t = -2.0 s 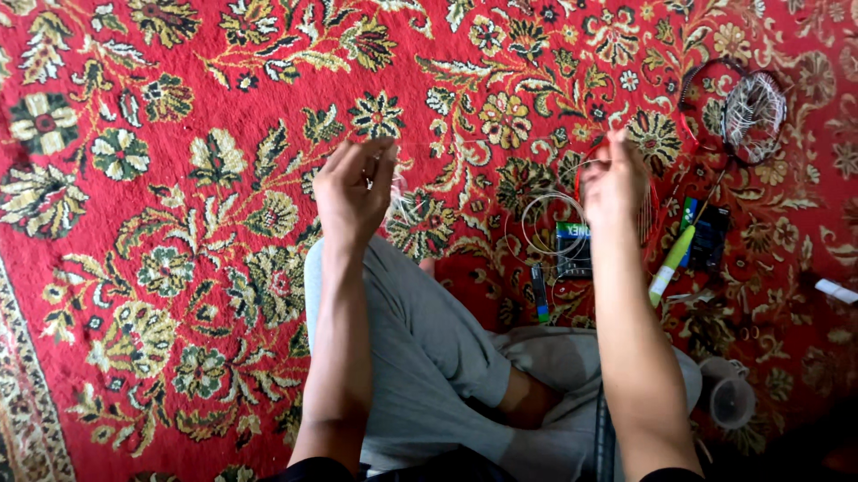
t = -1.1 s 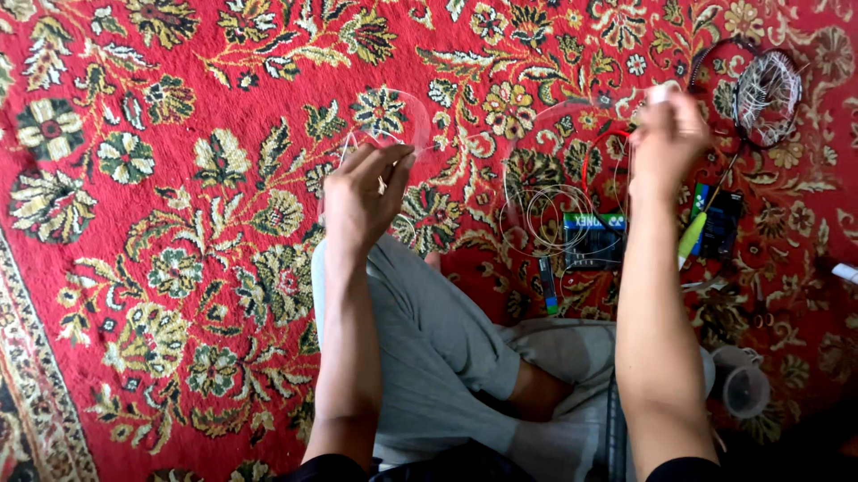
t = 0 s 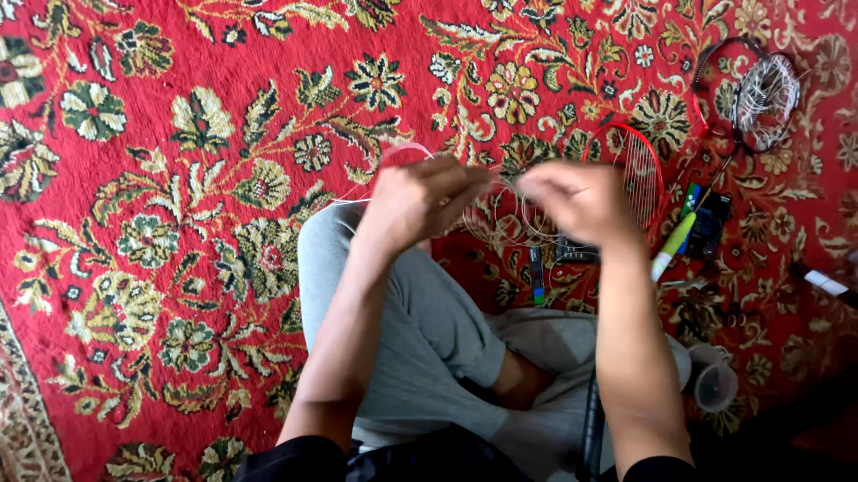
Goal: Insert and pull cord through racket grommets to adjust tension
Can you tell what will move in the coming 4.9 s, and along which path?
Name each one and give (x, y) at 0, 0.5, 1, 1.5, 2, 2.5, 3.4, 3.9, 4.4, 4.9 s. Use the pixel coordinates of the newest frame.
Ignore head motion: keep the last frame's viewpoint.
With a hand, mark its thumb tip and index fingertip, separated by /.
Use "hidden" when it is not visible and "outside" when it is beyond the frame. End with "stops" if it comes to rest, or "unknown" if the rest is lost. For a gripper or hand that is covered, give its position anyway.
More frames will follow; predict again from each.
white racket string: (509, 212) (508, 195) (522, 197) (524, 195) (524, 182) (550, 186) (528, 201) (511, 206) (514, 196) (514, 196)
left hand: (487, 187)/(491, 181) (481, 183)/(479, 179) (398, 143)/(408, 129) (397, 136)/(400, 138) (496, 189)/(512, 191) (476, 181)/(484, 179) (436, 156)/(451, 152) (491, 183)/(492, 182) (439, 153)/(456, 149) (395, 125)/(406, 123)
right hand: (525, 181)/(517, 184) (532, 166)/(525, 131) (714, 110)/(719, 108) (671, 120)/(678, 115) (524, 201)/(514, 200) (579, 148)/(581, 115) (604, 144)/(598, 123) (513, 186)/(502, 185) (587, 129)/(584, 94) (626, 140)/(637, 127)

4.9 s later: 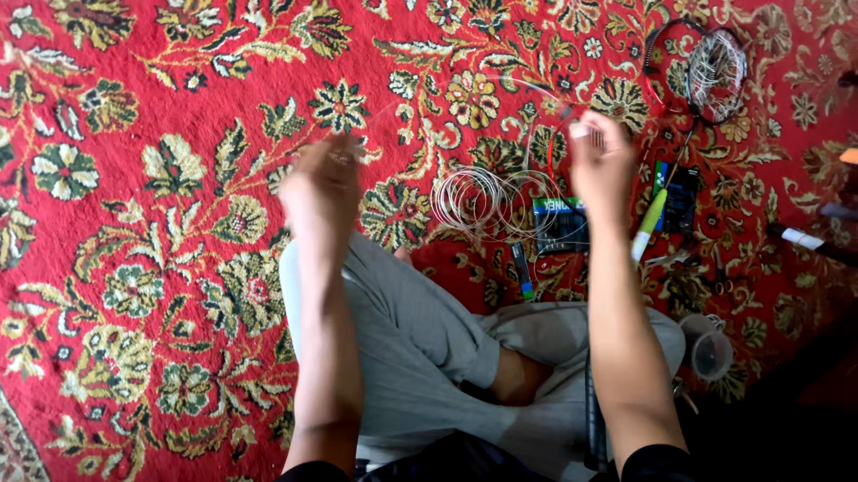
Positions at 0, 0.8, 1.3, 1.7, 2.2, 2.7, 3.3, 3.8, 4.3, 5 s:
red badminton racket: (570, 187) (570, 187) (606, 186) (637, 158) (622, 182) (595, 184) (595, 192) (590, 193) (576, 191) (551, 236)
white racket string: (476, 198) (497, 203) (544, 184) (532, 192) (545, 198) (518, 199) (519, 197) (518, 198) (511, 197) (534, 209)
left hand: (349, 149)/(360, 144) (410, 162)/(402, 178) (496, 152)/(505, 158) (607, 247)/(605, 234) (605, 293)/(602, 293) (584, 269)/(582, 263) (600, 284)/(603, 278) (595, 286)/(599, 277) (593, 280)/(591, 262) (553, 161)/(546, 165)
right hand: (574, 131)/(582, 117) (519, 195)/(513, 196) (618, 208)/(601, 232) (648, 214)/(635, 243) (633, 261)/(616, 262) (589, 291)/(591, 261) (584, 304)/(580, 273) (580, 304)/(573, 284) (571, 301)/(570, 264) (561, 325)/(551, 305)

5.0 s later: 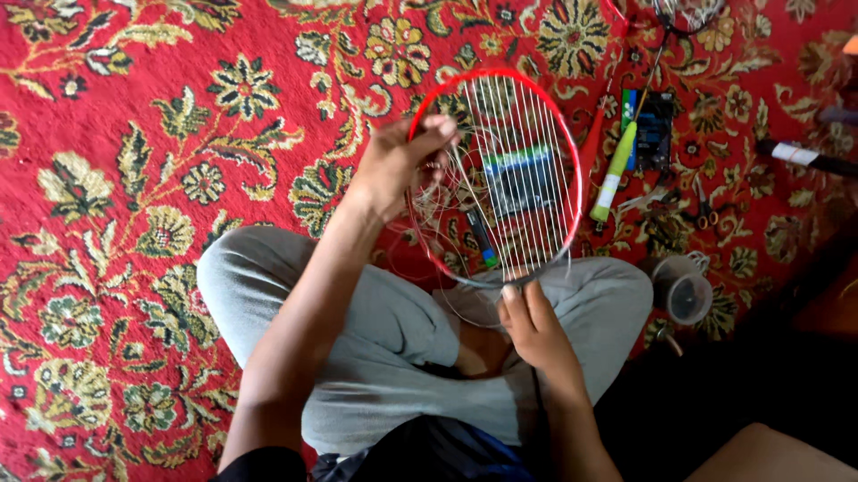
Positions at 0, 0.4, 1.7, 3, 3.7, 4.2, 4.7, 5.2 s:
red badminton racket: (500, 198) (494, 204) (511, 198) (501, 202) (571, 151) (571, 156) (570, 157) (565, 145)
white racket string: (442, 187) (421, 183) (407, 168) (427, 173) (418, 165) stops
left hand: (451, 129)/(452, 132) (445, 106)/(447, 105) (351, 46)/(369, 36) (436, 74)/(453, 93) (539, 243)/(516, 173) (542, 245)/(519, 181) (540, 252)/(520, 193) (543, 255)/(544, 247)
right hand: (514, 296)/(504, 276) (503, 302)/(495, 307) (514, 293)/(532, 315) (506, 300)/(505, 313) (559, 269)/(544, 257) (557, 276)/(542, 259) (558, 279)/(545, 252) (560, 272)/(553, 265)

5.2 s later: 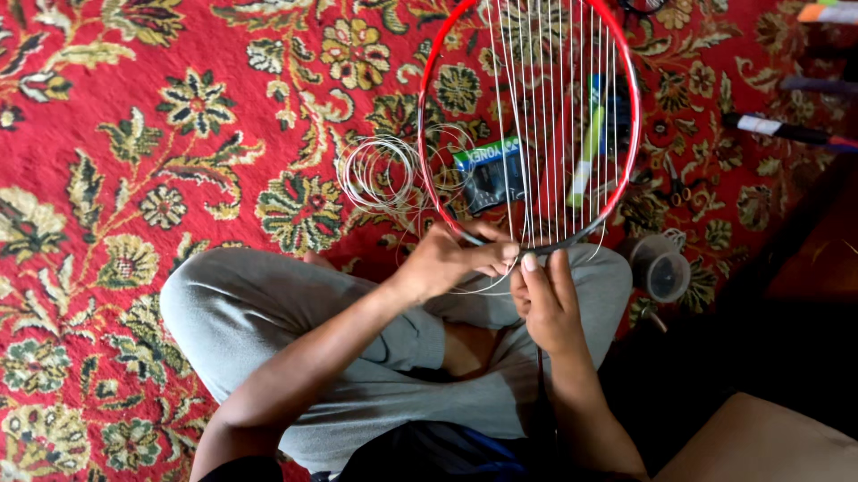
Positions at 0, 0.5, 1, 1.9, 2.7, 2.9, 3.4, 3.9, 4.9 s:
red badminton racket: (530, 139) (629, 106) (540, 100) (539, 104) (574, 106) (512, 108) (606, 107) (562, 107) (627, 103)
white racket string: (381, 174) (399, 173) (401, 172) (414, 173) (422, 171) (424, 178) (410, 177) (423, 172) (407, 182)
left hand: (512, 257)/(514, 247) (335, 143)/(342, 146) (507, 242)/(499, 220) (504, 237)/(491, 211) (487, 232)/(478, 203) (510, 242)/(511, 232) (368, 194)/(363, 177) (452, 226)/(457, 221) (335, 194)/(321, 194)
right hand: (536, 268)/(528, 260) (600, 218)/(604, 183) (537, 212)/(531, 190) (540, 217)/(532, 199) (563, 218)/(555, 217) (516, 226)/(512, 205) (582, 215)/(576, 203) (552, 217)/(553, 186) (597, 213)/(591, 207)

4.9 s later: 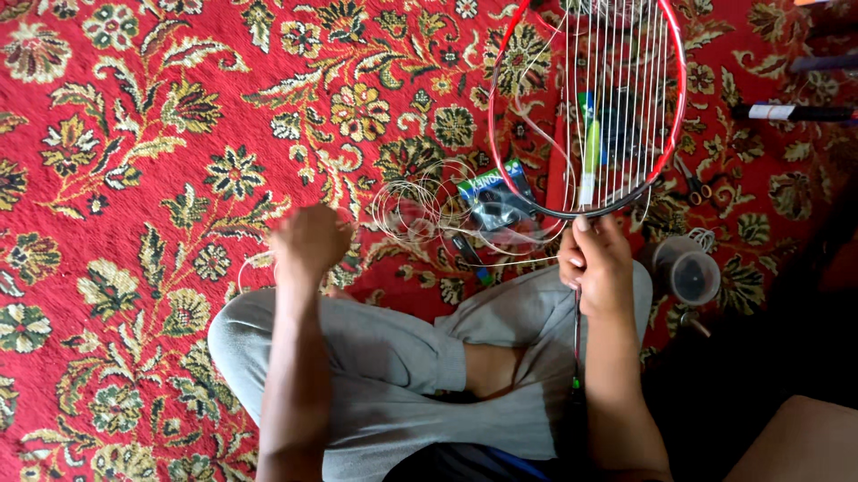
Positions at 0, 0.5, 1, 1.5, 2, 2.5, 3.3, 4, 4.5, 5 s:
red badminton racket: (587, 115) (530, 126) (521, 125) (560, 118) (510, 131) (540, 123) (524, 126) (541, 120) (561, 117) (509, 124)
white racket string: (409, 214) (415, 208) (406, 213) (412, 218) (408, 216) (423, 209) (418, 212) (429, 231) (418, 227) (400, 221)
left hand: (345, 233)/(334, 235) (456, 241)/(464, 234) (496, 247)/(498, 237) (333, 196)/(336, 201) (479, 251)/(485, 241) (436, 237)/(443, 211) (460, 248)/(467, 223) (404, 227)/(422, 192) (364, 203)/(369, 198) (488, 243)/(491, 234)
right hand: (579, 218)/(574, 213) (539, 229)/(530, 214) (533, 228)/(527, 208) (562, 226)/(554, 207) (524, 239)/(518, 212) (548, 235)/(541, 212) (537, 237)/(534, 205) (547, 234)/(542, 205) (561, 227)/(555, 205) (522, 234)/(516, 207)

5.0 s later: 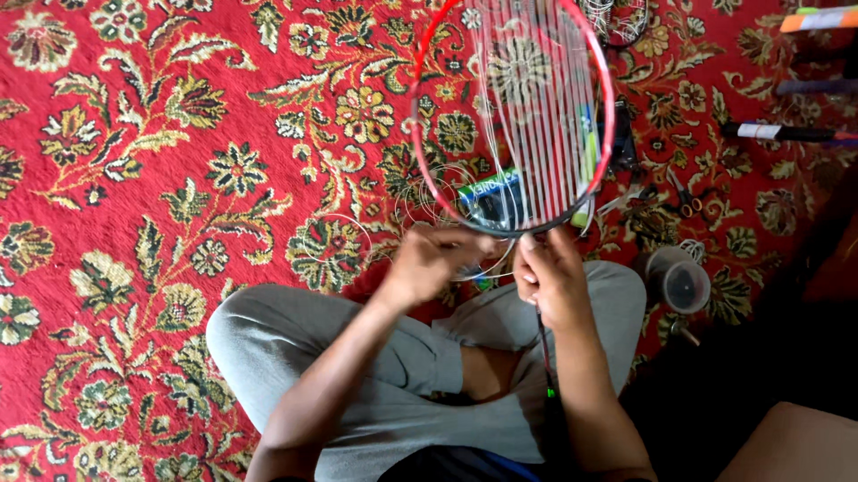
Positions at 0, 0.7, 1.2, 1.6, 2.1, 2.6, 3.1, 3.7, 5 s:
red badminton racket: (516, 131) (504, 134) (593, 119) (505, 132) (560, 122) (532, 126) (503, 133) (512, 132) (639, 126)
white racket string: (409, 221) (403, 228) (429, 233) (418, 226) (440, 223) (425, 241) (401, 232) (399, 227) (425, 232)
left hand: (494, 245)/(498, 237) (506, 257)/(503, 246) (399, 227)/(388, 220) (487, 252)/(490, 246) (448, 250)/(419, 187) (389, 224)/(393, 220) (492, 258)/(496, 254) (465, 241)/(468, 237) (356, 192)/(355, 169)
right hand: (526, 238)/(520, 212) (520, 240)/(514, 223) (583, 228)/(581, 210) (518, 240)/(514, 215) (558, 232)/(553, 212) (537, 234)/(532, 205) (520, 243)/(514, 217) (528, 238)/(519, 222) (618, 222)/(613, 222)

